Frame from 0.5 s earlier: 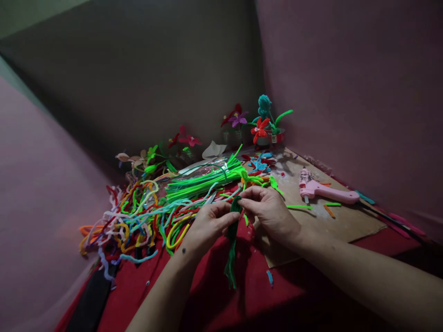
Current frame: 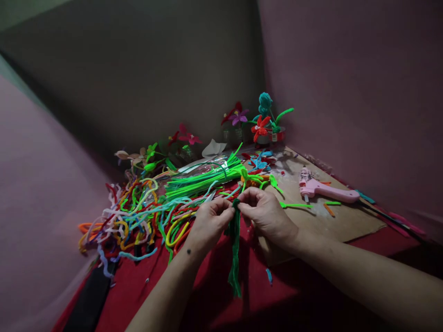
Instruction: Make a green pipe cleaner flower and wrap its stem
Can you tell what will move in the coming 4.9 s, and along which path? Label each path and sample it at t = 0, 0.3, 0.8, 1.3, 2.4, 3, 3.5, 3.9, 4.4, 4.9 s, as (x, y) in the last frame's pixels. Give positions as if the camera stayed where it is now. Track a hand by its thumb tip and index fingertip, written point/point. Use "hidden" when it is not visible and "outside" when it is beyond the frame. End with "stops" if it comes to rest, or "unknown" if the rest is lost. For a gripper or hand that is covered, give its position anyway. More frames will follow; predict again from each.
dark green pipe cleaner leaf: (235, 244) (238, 246) (238, 251) (235, 248) (222, 240) (228, 236) (234, 215) (231, 216) stops
left hand: (238, 208)/(235, 216) (238, 210)/(233, 218) (236, 215)/(234, 221) (240, 211)/(238, 219) (239, 208)/(240, 219) (242, 212)/(241, 223) (242, 216)/(242, 224) (237, 209)/(237, 213) (241, 213)/(240, 220) (242, 216)/(239, 226)
right hand: (237, 205)/(240, 203) (238, 206)/(239, 204) (239, 209)/(234, 206) (237, 205)/(235, 206) (235, 204)/(233, 203) (237, 201)/(239, 211) (238, 191)/(241, 199) (236, 197)/(238, 203) (234, 203)/(234, 205) (234, 204)/(235, 205)

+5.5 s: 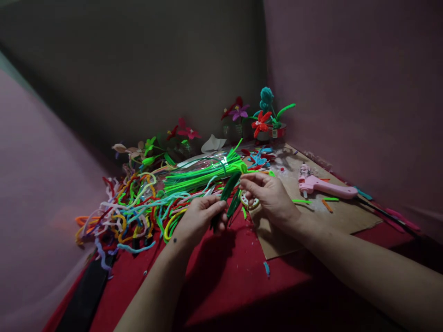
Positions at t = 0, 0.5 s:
right hand: (241, 181)/(241, 184) (252, 171)/(248, 179)

